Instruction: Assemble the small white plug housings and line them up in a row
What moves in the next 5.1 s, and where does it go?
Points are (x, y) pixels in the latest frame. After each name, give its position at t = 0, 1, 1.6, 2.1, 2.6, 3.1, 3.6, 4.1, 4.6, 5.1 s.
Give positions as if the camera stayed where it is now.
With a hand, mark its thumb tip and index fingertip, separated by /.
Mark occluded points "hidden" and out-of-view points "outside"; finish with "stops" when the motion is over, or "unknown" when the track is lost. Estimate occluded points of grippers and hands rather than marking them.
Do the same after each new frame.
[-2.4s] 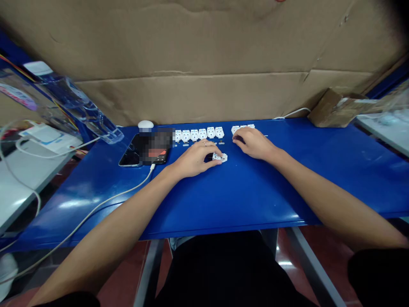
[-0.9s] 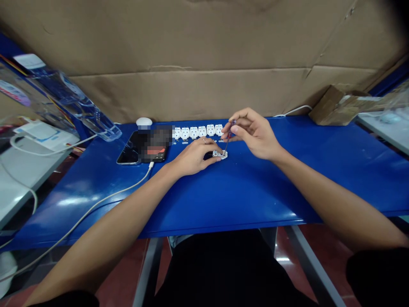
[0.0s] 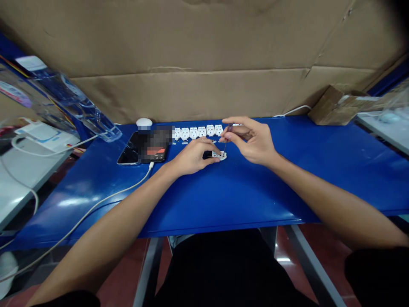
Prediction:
small purple-handled screwdriver: (228, 136) (227, 136) (227, 137) (226, 136) (228, 135) (228, 134) (234, 148) (232, 151) (231, 149) (232, 153)
right hand: (224, 134)/(221, 123) (224, 139)/(220, 121) (224, 143)/(218, 123) (224, 140)/(218, 119) (226, 139)/(218, 118) (225, 142)/(218, 121) (224, 157)/(226, 157) (226, 154)/(225, 158) (225, 155)/(223, 159) (225, 157)/(225, 161)

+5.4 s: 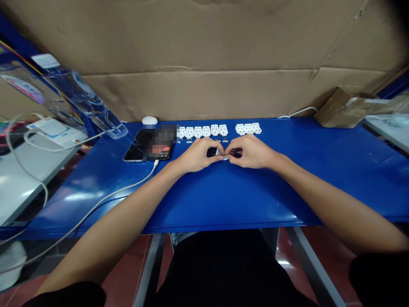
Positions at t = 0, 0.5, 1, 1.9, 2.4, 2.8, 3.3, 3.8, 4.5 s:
small purple-handled screwdriver: (236, 152) (237, 151) (237, 148) hidden hidden hidden (265, 134) (265, 134) hidden
left hand: (224, 157)/(225, 157) (224, 157)/(224, 159) (226, 152)/(225, 150) (221, 148)/(218, 152) (217, 149)/(216, 151) (222, 146)/(221, 150) stops
right hand: (230, 157)/(226, 160) (230, 155)/(227, 159) (228, 150)/(225, 153) (226, 148)/(222, 150) (231, 143)/(223, 145) (241, 139)/(237, 141) (238, 136)/(232, 137) (239, 139)/(233, 139) (225, 149)/(222, 150)

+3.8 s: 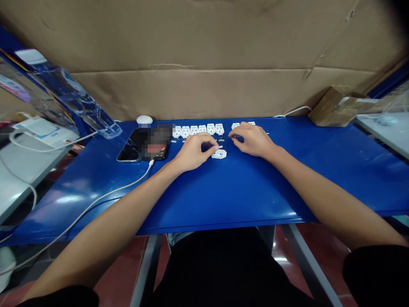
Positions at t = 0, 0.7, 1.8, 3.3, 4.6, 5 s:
small white plug housing: (219, 153) (219, 153) (221, 153) (227, 129) stops
small white plug housing: (236, 125) (236, 125) (236, 125) (237, 130) (224, 155) (223, 155)
small purple-handled screwdriver: (261, 133) hidden hidden hidden (235, 133) (232, 133)
small metal contact pin: (220, 147) (220, 146) (230, 141) (232, 140) hidden hidden
left hand: (217, 147)/(217, 151) (218, 144)/(219, 149) (213, 152)/(221, 146) (211, 146)/(212, 149) (224, 163)/(226, 157) (224, 162)/(226, 155)
right hand: (235, 138)/(229, 138) (221, 148)/(218, 149) (231, 143)/(226, 143) (240, 127)/(235, 127) (233, 131)/(232, 125) (227, 136)/(226, 124)

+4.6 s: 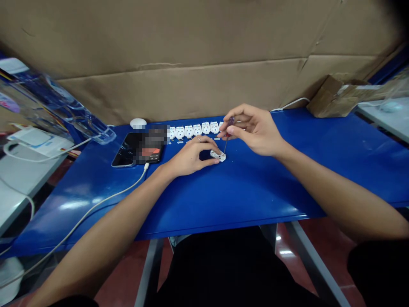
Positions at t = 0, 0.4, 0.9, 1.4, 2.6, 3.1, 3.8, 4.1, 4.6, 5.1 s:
right hand: (225, 130)/(226, 123) (220, 135)/(219, 122) (222, 133)/(216, 118) (220, 136)/(216, 119) (218, 137)/(215, 115) (221, 135)/(216, 113) (220, 137)/(219, 113) (222, 134)/(217, 113) (221, 134)/(220, 109) (221, 134)/(223, 108)

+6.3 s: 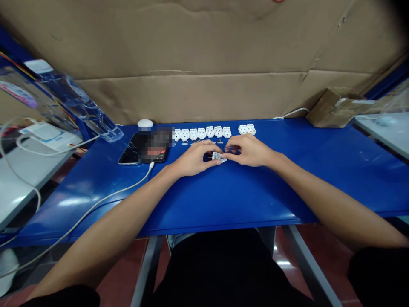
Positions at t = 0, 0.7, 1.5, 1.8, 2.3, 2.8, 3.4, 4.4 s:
small purple-handled screwdriver: (234, 149) (243, 136) (233, 127) (231, 132) (230, 133) (229, 135) stops
right hand: (223, 156)/(230, 156) (239, 140)/(236, 141) (233, 130)/(234, 125) (228, 138)/(234, 127) (227, 139)/(234, 129) (223, 141)/(229, 118) (223, 140)/(226, 125) (229, 140)/(222, 122)

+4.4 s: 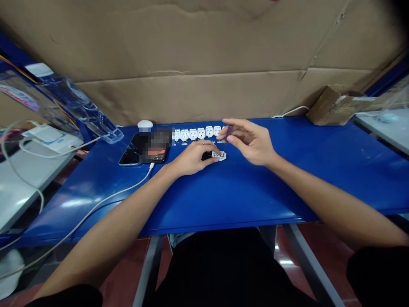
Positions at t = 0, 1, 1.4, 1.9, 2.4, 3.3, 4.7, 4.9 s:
small purple-handled screwdriver: (228, 137) (227, 137) (226, 137) (227, 136) (227, 137) (234, 129) (232, 150) (233, 146)
right hand: (227, 140)/(221, 122) (224, 142)/(217, 122) (225, 141)/(217, 121) (225, 141)/(218, 124) (224, 141)/(218, 125) (236, 127)/(228, 113) (225, 154)/(224, 158) (225, 152)/(224, 155)

